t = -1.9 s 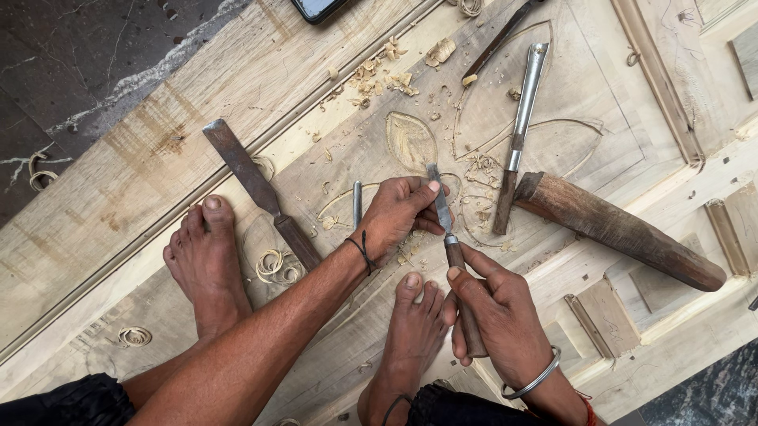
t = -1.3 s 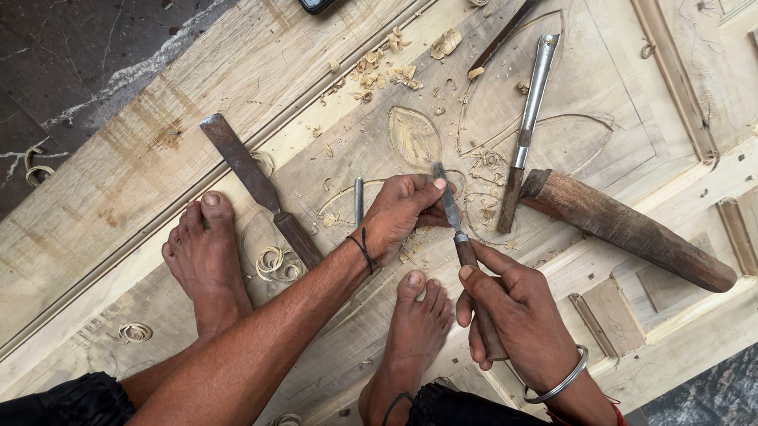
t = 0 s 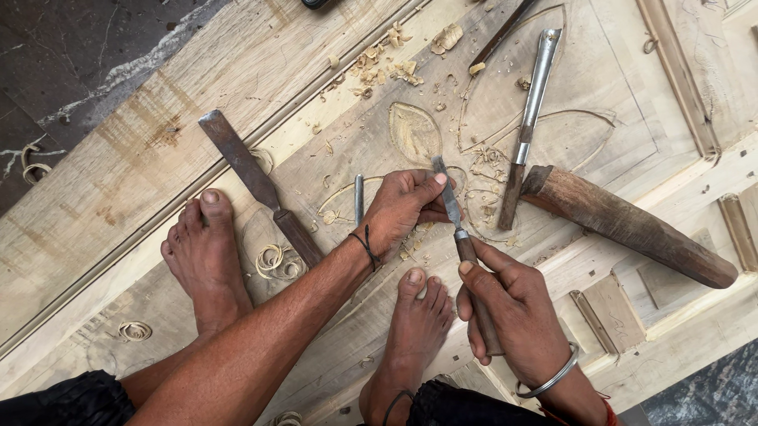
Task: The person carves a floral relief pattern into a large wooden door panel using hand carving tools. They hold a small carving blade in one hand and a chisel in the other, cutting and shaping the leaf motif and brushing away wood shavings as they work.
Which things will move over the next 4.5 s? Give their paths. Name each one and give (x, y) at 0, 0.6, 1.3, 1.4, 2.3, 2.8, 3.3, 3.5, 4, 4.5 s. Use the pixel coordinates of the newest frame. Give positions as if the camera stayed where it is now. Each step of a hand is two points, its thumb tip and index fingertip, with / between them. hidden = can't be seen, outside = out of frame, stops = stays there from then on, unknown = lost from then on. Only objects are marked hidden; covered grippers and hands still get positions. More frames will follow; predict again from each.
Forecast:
small flat chisel with wooden handle: (464, 245) (462, 241) (464, 244) (463, 244) (469, 242) (484, 216) (475, 239) (466, 242) stops
left hand: (441, 175)/(452, 190) (441, 170)/(449, 193) (441, 172)/(450, 193) (440, 171)/(449, 190) (441, 168)/(453, 184) (432, 159)/(450, 177) (438, 178)/(445, 200) (442, 176)/(445, 202) (448, 182)/(447, 210) (444, 176)/(447, 205)
right hand: (468, 264)/(456, 238) (475, 262)/(461, 235) (474, 263)/(452, 239) (473, 262)/(452, 237) (482, 257)/(458, 232) (493, 245)/(473, 213) (488, 259)/(469, 232) (478, 260)/(461, 235) (481, 264)/(462, 242) (473, 262)/(455, 236)

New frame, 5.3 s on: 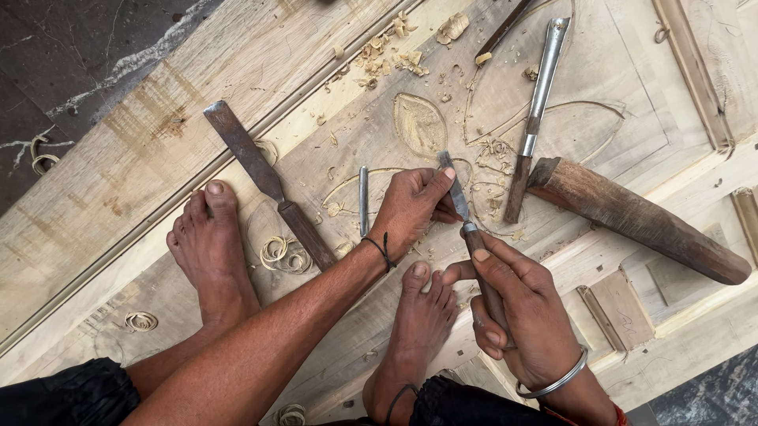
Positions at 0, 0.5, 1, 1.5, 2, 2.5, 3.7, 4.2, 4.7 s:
left hand: (449, 168)/(455, 199) (444, 162)/(465, 182) (441, 160)/(463, 182) (443, 163)/(465, 188) (442, 161)/(467, 187) stops

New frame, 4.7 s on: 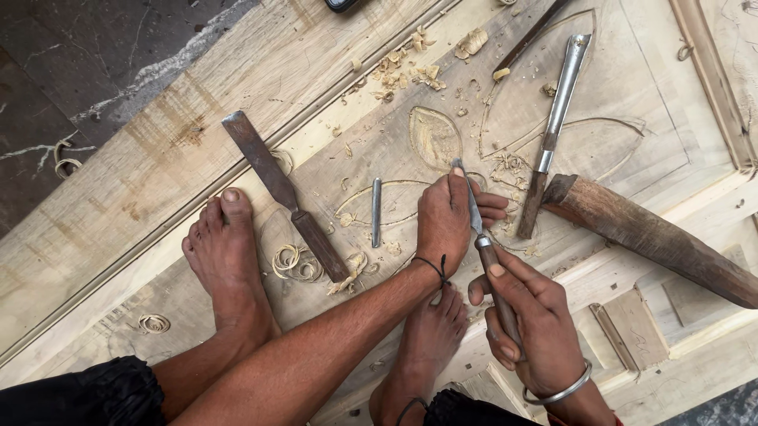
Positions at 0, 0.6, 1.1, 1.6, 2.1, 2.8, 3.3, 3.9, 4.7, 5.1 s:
small flat chisel with wooden handle: (486, 251) (487, 249) (488, 245) (489, 245) (490, 244) (490, 246) (494, 241) (496, 233) stops
left hand: (455, 168)/(479, 193) (457, 170)/(481, 199) (456, 165)/(480, 192) (457, 162)/(482, 189) (456, 159)/(481, 186) (456, 157)/(480, 187) (457, 154)/(481, 182) (456, 147)/(480, 176) (455, 144)/(479, 175) (459, 150)/(482, 182)
right hand: (498, 270)/(477, 245) (505, 272)/(480, 248) (501, 268)/(479, 243) (507, 265)/(484, 240) (506, 260)/(482, 237) (505, 260)/(481, 237) (509, 255)/(483, 232) (511, 247)/(486, 224) (510, 245)/(487, 223) (514, 250)/(490, 228)

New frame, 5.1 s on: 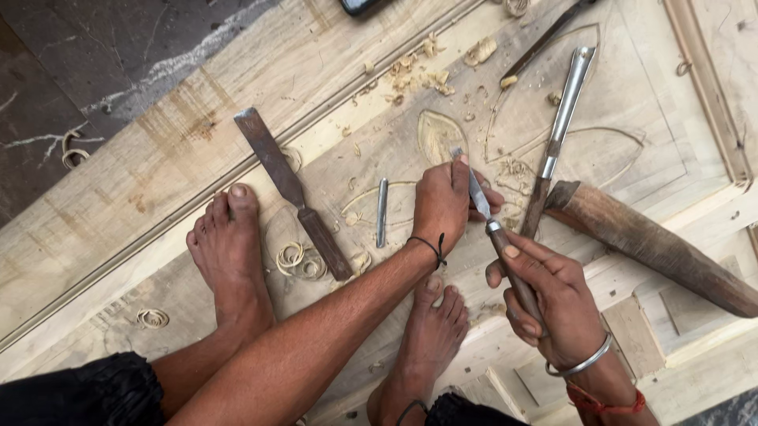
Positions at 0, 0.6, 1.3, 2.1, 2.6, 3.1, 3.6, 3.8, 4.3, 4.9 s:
small flat chisel with wooden handle: (497, 234) (500, 233) (496, 223) (499, 221) (502, 214) (526, 225) (500, 250) (497, 252) (498, 251) (482, 260)
left hand: (462, 156)/(483, 188) (462, 149)/(483, 183) (461, 149)/(483, 181) (458, 145)/(480, 175) (457, 141)/(477, 171) (432, 148)/(427, 123) (472, 182)/(478, 204) (472, 186)/(476, 210) (470, 180)/(478, 208) (461, 180)/(480, 199)
right hand: (515, 254)/(491, 233) (517, 248)/(492, 228) (518, 246)/(494, 227) (521, 240)/(496, 221) (521, 230)/(496, 215) (546, 247)/(520, 222) (510, 281)/(510, 238) (503, 285)/(500, 246) (503, 281)/(501, 240) (490, 257)/(460, 236)

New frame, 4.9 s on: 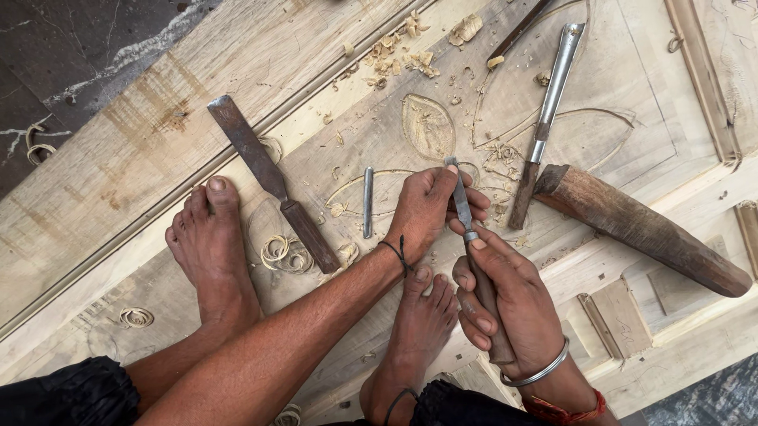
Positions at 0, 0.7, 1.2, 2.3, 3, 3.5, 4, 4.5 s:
small flat chisel with wooden handle: (473, 246) (470, 250) (481, 237) (521, 231) (531, 223) (521, 227) stops
left hand: (450, 165)/(470, 184) (447, 166)/(467, 186) (447, 158)/(469, 180) (460, 171)/(475, 199) (460, 169)/(478, 192) stops
right hand: (480, 244)/(450, 223) (479, 248)/(458, 223) (490, 238)/(463, 215) (541, 261)/(542, 235) (562, 248)/(549, 225) (548, 259)/(538, 224) (551, 254)/(546, 222) (548, 253)/(546, 222)

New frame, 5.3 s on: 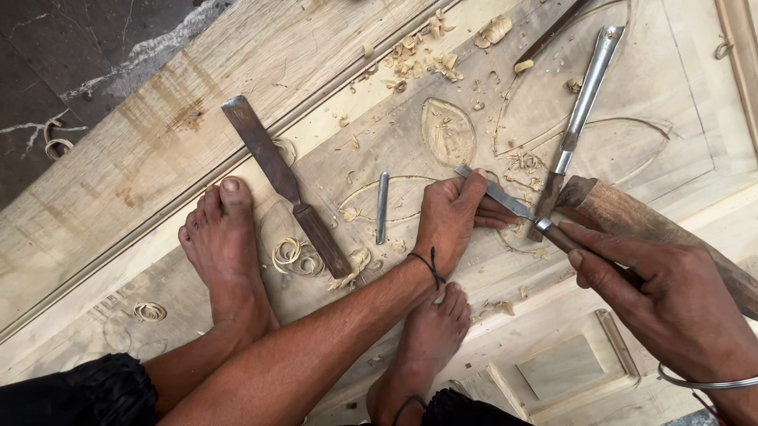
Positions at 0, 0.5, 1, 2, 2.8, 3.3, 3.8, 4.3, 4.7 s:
small flat chisel with wooden handle: (548, 230) (546, 231) (539, 228) (521, 228) (530, 235) (543, 228) (534, 224) (538, 220) (541, 219)
left hand: (481, 170)/(498, 199) (478, 168)/(496, 193) (472, 164)/(494, 189) (464, 157)/(487, 183) (479, 169)/(493, 201) (485, 167)/(500, 201) stops
right hand: (574, 265)/(572, 232) (567, 265)/(564, 228) (557, 259)/(554, 223) (541, 255)/(539, 222) (548, 265)/(549, 236) (569, 263)/(569, 232) (559, 257)/(557, 226) (567, 254)/(564, 224) (566, 255)/(569, 227)

